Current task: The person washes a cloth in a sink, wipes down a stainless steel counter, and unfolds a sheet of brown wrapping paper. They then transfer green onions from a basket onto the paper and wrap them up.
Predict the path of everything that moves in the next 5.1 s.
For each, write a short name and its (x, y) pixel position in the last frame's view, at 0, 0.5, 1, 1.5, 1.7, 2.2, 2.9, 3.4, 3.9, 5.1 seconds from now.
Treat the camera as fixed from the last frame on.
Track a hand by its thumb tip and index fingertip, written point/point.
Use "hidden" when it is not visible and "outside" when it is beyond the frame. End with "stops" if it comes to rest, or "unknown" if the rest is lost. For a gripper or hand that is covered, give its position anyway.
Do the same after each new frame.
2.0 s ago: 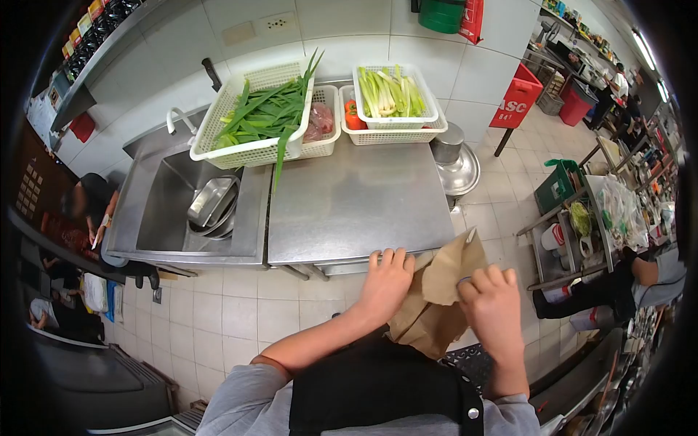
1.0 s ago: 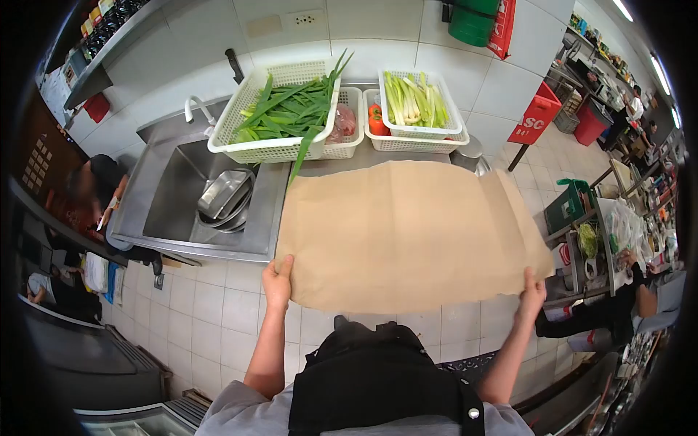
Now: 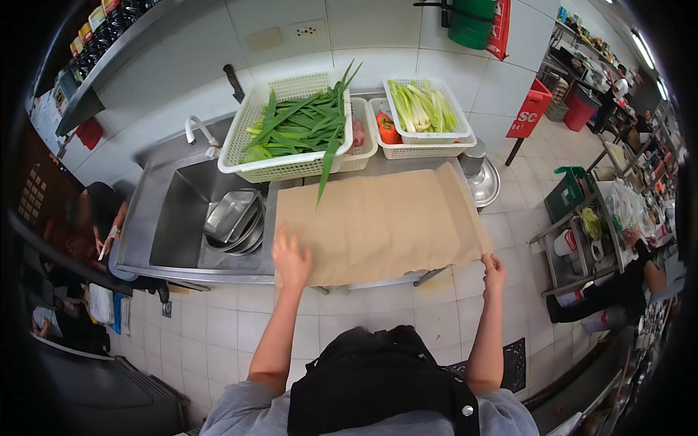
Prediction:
large white perforated plastic basket: (289, 129) (289, 129) (289, 129) (289, 129) (292, 125) (302, 131) (306, 111) (309, 116) stops
bunch of leafy green onions: (300, 126) (300, 126) (300, 126) (300, 126) (300, 126) (305, 134) (305, 110) stops
left hand: (310, 247)/(299, 227) (374, 267)/(373, 241) (313, 250)/(312, 236) (212, 145)/(215, 140) (231, 128)/(243, 130) (251, 153)/(248, 150) (231, 145)/(232, 137) (248, 154)/(228, 146) (272, 151)/(272, 150) (272, 155)/(272, 154)
right hand: (484, 255)/(487, 256) (486, 199)/(497, 180) (530, 383)/(554, 375) (164, 364)/(148, 380) (234, 217)/(248, 187) (313, 155)/(329, 159) (370, 94)/(372, 99) (372, 92)/(380, 76) (306, 131)/(306, 114) (294, 145)/(297, 135)

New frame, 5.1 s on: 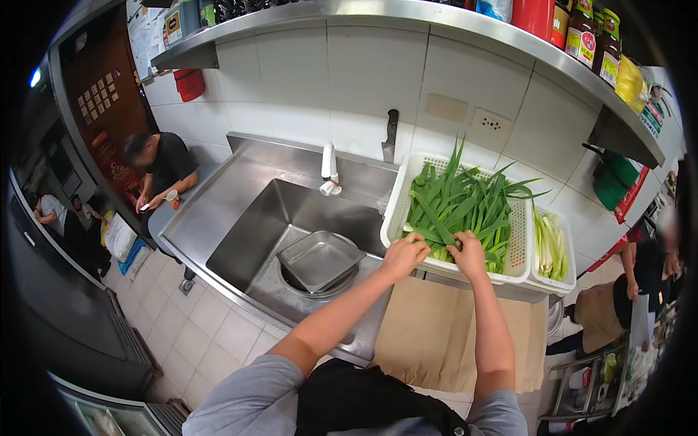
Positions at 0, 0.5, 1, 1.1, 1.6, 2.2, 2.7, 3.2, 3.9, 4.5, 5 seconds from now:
bunch of leafy green onions: (462, 211) (465, 214) (479, 221) (478, 221) (467, 218) (463, 216) (465, 216) (474, 215) stops
left hand: (427, 252)/(424, 249) (428, 250)/(425, 221) (486, 196)/(482, 187) (482, 210)/(476, 195) (454, 207)/(445, 200) (443, 223)/(421, 222) (448, 218)/(432, 225) (470, 217)/(458, 225) (486, 217)/(468, 226) (488, 218)/(473, 228) (472, 221)/(456, 224)
right hand: (449, 249)/(455, 240) (449, 249)/(452, 240) (525, 202)/(530, 175) (527, 216)/(542, 187) (517, 246)/(524, 236) (484, 224)/(488, 236) (485, 226)/(487, 238) (479, 220)/(467, 235) (483, 219)/(467, 229) stops

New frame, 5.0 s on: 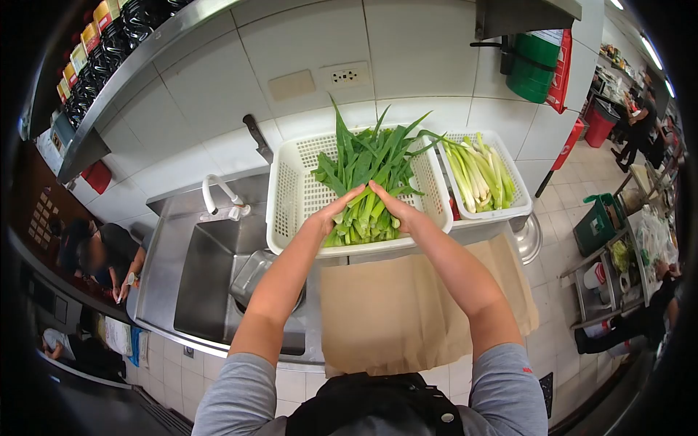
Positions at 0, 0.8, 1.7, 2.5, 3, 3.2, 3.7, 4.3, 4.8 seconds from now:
brown wrapping paper sheet: (425, 307) (425, 307) (425, 307) (425, 307) (425, 307) (425, 307) (449, 311) (458, 313) (467, 301)
bunch of leafy green onions: (365, 180) (368, 172) (356, 254) (386, 312) (389, 302) (386, 301) (383, 310) (400, 312) (424, 307)
left hand: (360, 189)/(356, 197) (358, 172)/(364, 184) (348, 275)/(374, 266) (378, 343)/(386, 329) (371, 310)/(363, 306) (343, 312)/(346, 314) (338, 327)/(325, 323) (374, 341)/(374, 330) (392, 359)/(411, 340)
right hand: (371, 181)/(365, 198) (371, 172)/(362, 186) (373, 272)/(365, 260) (396, 343)/(398, 326) (400, 324)/(409, 311) (403, 322)/(430, 306) (403, 322)/(437, 304) (410, 308)/(431, 296) (425, 313)/(430, 307)

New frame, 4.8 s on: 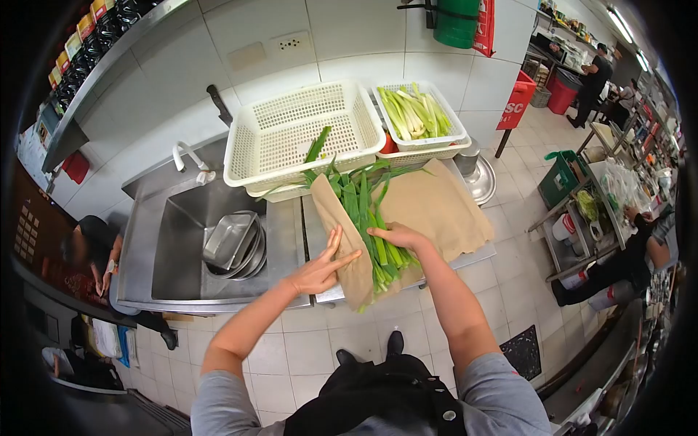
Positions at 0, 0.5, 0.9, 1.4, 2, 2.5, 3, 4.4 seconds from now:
brown wrapping paper sheet: (409, 216) (407, 215) (395, 220) (395, 220) (393, 221) (395, 217) stops
bunch of leafy green onions: (368, 223) (376, 224) (365, 237) (368, 232) (367, 233) (373, 234) (379, 239) (352, 231)
short loose green onion leaf: (317, 145) (317, 145) (317, 145) (317, 145) (317, 145) (317, 145) (317, 145) (346, 162)
left hand: (343, 275)/(357, 252) (364, 253)/(396, 241) (376, 278)/(398, 235) (379, 284)/(413, 228) (382, 280)/(406, 238) (397, 280)/(411, 238) (422, 274)/(423, 237) (331, 168)/(334, 164)
right hand: (370, 230)/(379, 232) (380, 236)/(384, 240) (384, 243)/(384, 237) (405, 231)/(401, 225) (455, 192)/(453, 195) (460, 166)/(458, 158) (423, 279)/(420, 217) (425, 273)/(416, 226)

